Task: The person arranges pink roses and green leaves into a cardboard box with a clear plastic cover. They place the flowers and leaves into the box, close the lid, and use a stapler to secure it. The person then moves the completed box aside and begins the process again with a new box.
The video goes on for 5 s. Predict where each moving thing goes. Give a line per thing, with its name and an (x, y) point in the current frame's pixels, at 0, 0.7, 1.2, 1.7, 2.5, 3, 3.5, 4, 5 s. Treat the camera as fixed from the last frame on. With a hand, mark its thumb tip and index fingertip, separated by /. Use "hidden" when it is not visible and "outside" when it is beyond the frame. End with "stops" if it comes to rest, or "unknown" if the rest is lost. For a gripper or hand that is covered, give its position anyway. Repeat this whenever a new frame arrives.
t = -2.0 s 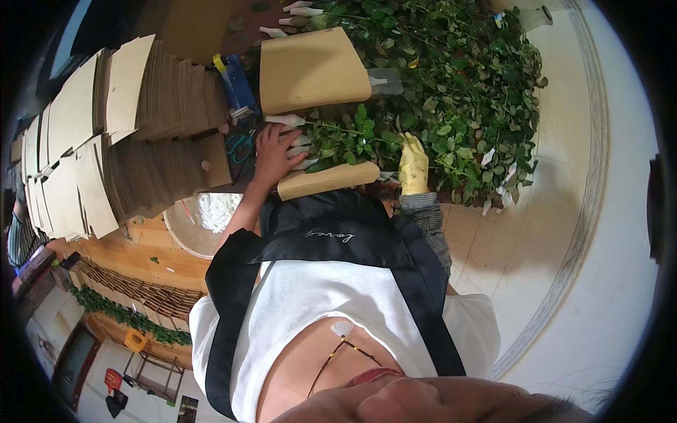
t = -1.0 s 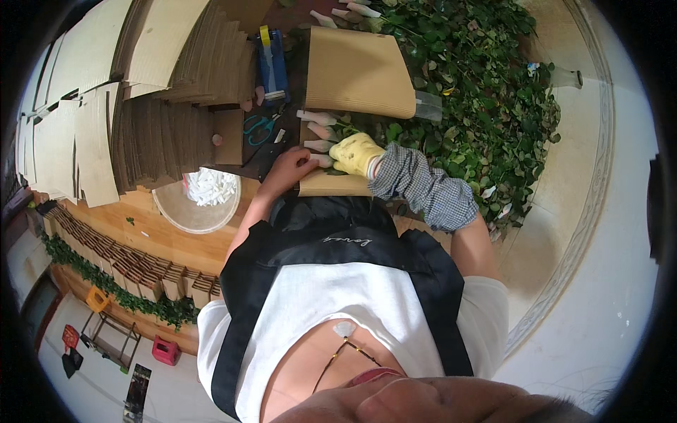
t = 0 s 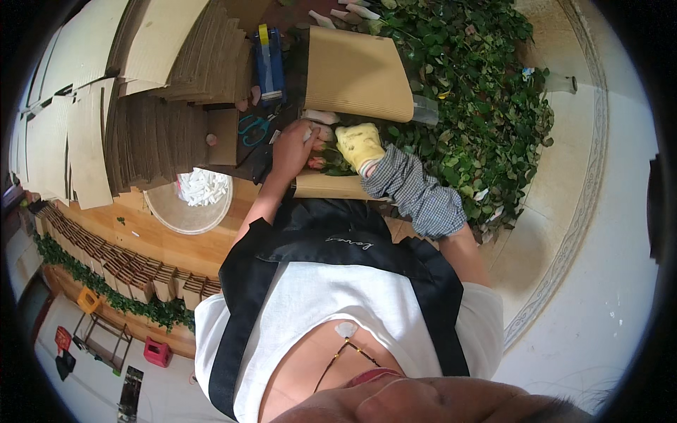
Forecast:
bunch of white mesh bud sleeves: (310, 134) (309, 121) (311, 126) (204, 179) hidden hidden hidden hidden hidden
left hand: (316, 130)/(310, 129) (303, 119)/(300, 118) (307, 130)/(304, 128) (226, 179)/(223, 181) (318, 160)/(312, 161) (341, 172)/(332, 171) (348, 170)/(335, 163) (349, 158)/(338, 150) (347, 162)/(333, 150)
right hand: (339, 140)/(346, 139) (350, 125)/(349, 114) (342, 118)/(349, 113) (335, 141)/(338, 131) (323, 161)/(328, 154) (332, 146)/(332, 135) (338, 138)/(341, 127) (337, 137)/(337, 126) (348, 133)/(340, 110)

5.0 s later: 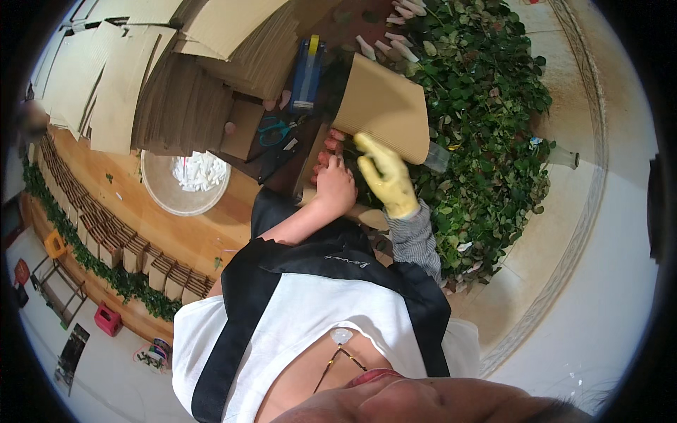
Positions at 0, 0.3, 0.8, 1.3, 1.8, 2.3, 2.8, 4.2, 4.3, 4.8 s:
corrugated cardboard wrapping sheet: (381, 112) (382, 112) (360, 180) (347, 184) (349, 187) (350, 200) (356, 158) (398, 161) stops
small cardboard divider: (242, 129) (242, 129) (242, 129) (243, 117) (268, 155) (336, 155) (320, 151) (358, 147) stops
bunch of pink roses: (354, 167) (369, 174) hidden hidden hidden hidden hidden hidden hidden hidden
left hand: (351, 187)/(340, 172) (349, 179)/(335, 165) (350, 183)/(349, 169) (249, 131)/(244, 124) (254, 145)/(257, 142) (333, 148)/(316, 144) (332, 233)/(339, 214) (319, 186)/(326, 179) (315, 186)/(323, 179) (322, 188)/(323, 178)
right hand: (364, 160)/(362, 136) (428, 130)/(428, 110) (358, 155)/(352, 133) (346, 180)/(344, 150) (347, 178)/(345, 150) (351, 168)/(361, 142) (331, 176)/(340, 141) (379, 213)/(383, 201) (388, 220)/(387, 207) (462, 108)/(461, 104)

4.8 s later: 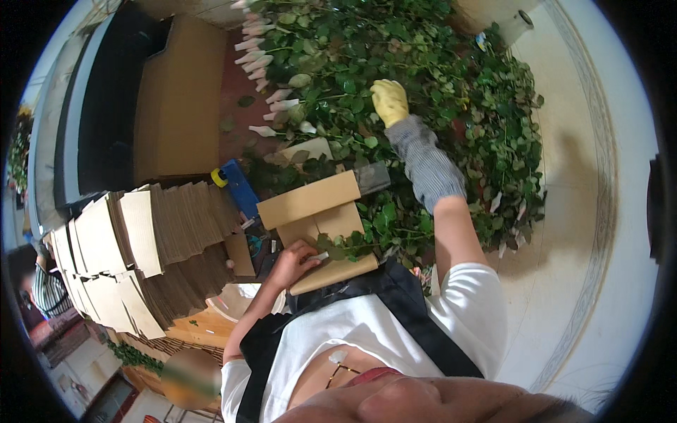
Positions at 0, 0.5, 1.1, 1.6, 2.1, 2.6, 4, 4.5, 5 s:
pink rose with leafy stem: (349, 247) (354, 242) (340, 241) (347, 247) (340, 249) (333, 250) stops
pink rose with leafy stem: (344, 104) (394, 147) (356, 229) (347, 238) (341, 239) (330, 240) stops
pink rose with leafy stem: hidden hidden (363, 149) (363, 145) (341, 217) (342, 228) (348, 233) hidden hidden
pink rose with leafy stem: hidden hidden hidden hidden hidden hidden (363, 188) (362, 233) (353, 228)
left hand: (319, 262)/(314, 254) (319, 259)/(315, 251) (314, 254)/(311, 241) (313, 264)/(312, 253) (312, 262)/(307, 248) (305, 255)/(302, 245) (308, 258)/(307, 236) (307, 252)/(307, 231) (310, 256)/(298, 231)
right hand: (376, 92)/(373, 89) (454, 160)/(452, 143) (396, 226)/(395, 210) (405, 156)/(404, 144) (416, 208)/(402, 200) (396, 232)/(396, 231) (437, 194)/(430, 174) (399, 216)/(397, 209) (383, 129)/(387, 105)

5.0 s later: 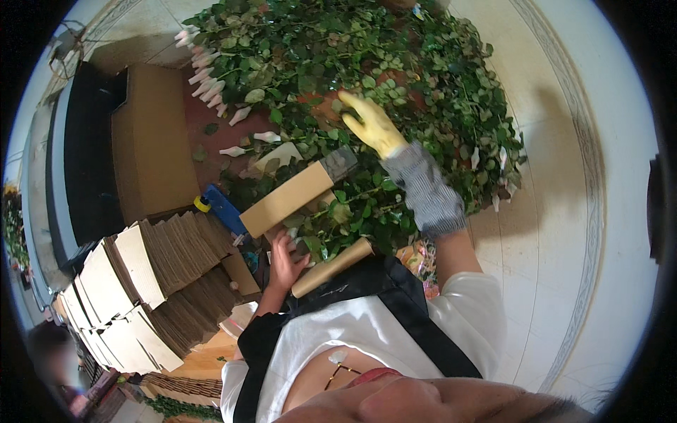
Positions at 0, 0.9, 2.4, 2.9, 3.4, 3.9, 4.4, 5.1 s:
pink rose with leafy stem: (324, 238) (324, 238) (324, 238) (324, 238) (327, 240) (315, 248) stops
pink rose with leafy stem: (336, 215) (312, 227) (312, 227) (312, 227) (312, 227) (312, 227) (312, 227) (305, 220)
pink rose with leafy stem: (288, 99) (314, 175) (306, 211) stops
bunch of white mesh bud sleeves: hidden hidden (303, 265) (263, 267) (289, 260) (283, 252) (265, 261) (275, 255)
left hand: (307, 257)/(290, 234) (308, 258)/(302, 232) (289, 254)/(288, 259) (260, 264)/(264, 263) (302, 252)/(297, 253) (294, 243)/(287, 247) (278, 246)/(271, 249) (291, 244)/(288, 242)
right hand: (346, 117)/(344, 94) (417, 141)/(400, 126) (316, 259)/(308, 248) (325, 249)/(327, 245) (326, 237)/(332, 235) (316, 230)/(323, 229) (320, 230)/(321, 222) (321, 221)/(317, 212)

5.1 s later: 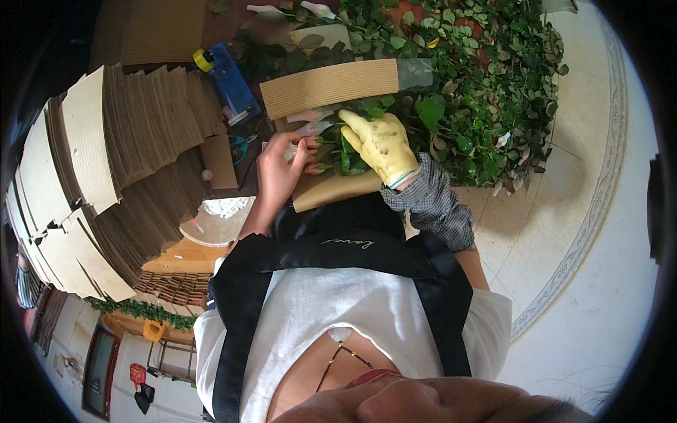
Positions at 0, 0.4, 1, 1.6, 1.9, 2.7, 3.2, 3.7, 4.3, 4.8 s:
bunch of white mesh bud sleeves: (290, 152) (289, 152) (312, 146) hidden hidden hidden hidden hidden (321, 194) (317, 215)
green rose leaf sprig: hidden hidden hidden (349, 156) (347, 147) (348, 142) (352, 124) (382, 115) (341, 148) (325, 164)
left hand: (302, 142)/(299, 138) (300, 144)/(297, 138) (316, 137)/(318, 125) (313, 129)/(316, 116) (311, 133)/(314, 118) (311, 131)/(315, 117) (320, 132)/(321, 120) (318, 130)/(319, 118) (342, 171)/(343, 161) (330, 178)/(328, 172)
right hand: (349, 127)/(348, 115) (352, 131)/(350, 114) (349, 126)/(347, 112) (349, 134)/(352, 121) (348, 125)/(353, 122) (344, 118)/(346, 109) (365, 125)/(362, 131) (393, 120)/(386, 122) (354, 154)/(344, 151) (339, 174)/(331, 172)

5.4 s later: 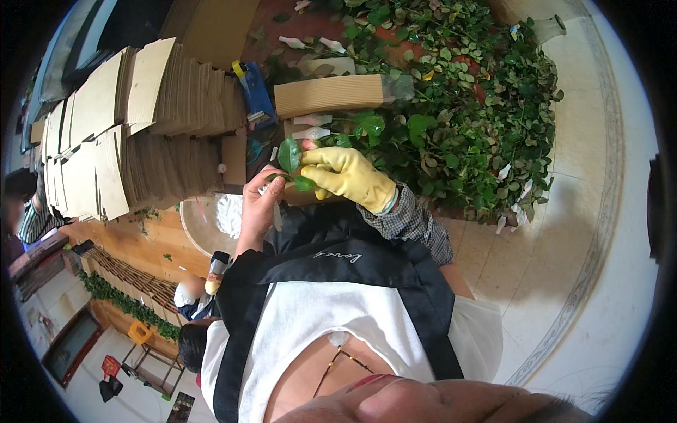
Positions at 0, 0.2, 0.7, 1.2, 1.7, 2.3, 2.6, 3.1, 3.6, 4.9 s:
bunch of white mesh bud sleeves: (269, 195) (264, 199) (241, 218) (239, 275) (222, 291) (221, 291) (222, 289) (223, 288) (221, 290) (226, 296)
green rose leaf sprig: (291, 166) (280, 169) (245, 186) (218, 251) (197, 272) (192, 276) (191, 273) (193, 273) (191, 276) (191, 282)
left hand: (283, 178)/(288, 179) (274, 184)/(281, 185) (237, 203)/(244, 198) (218, 261)/(223, 261) (198, 277)/(208, 281) (197, 282)/(207, 283) (197, 281)/(208, 283) (197, 282)/(208, 282) (194, 284)/(207, 283) (198, 285)/(199, 278)
right hand: (305, 172)/(294, 166) (300, 182)/(286, 171) (312, 173)/(302, 165) (327, 168)/(315, 163) (336, 171)/(324, 166) (335, 172)/(323, 167) (337, 170)/(325, 166) stops

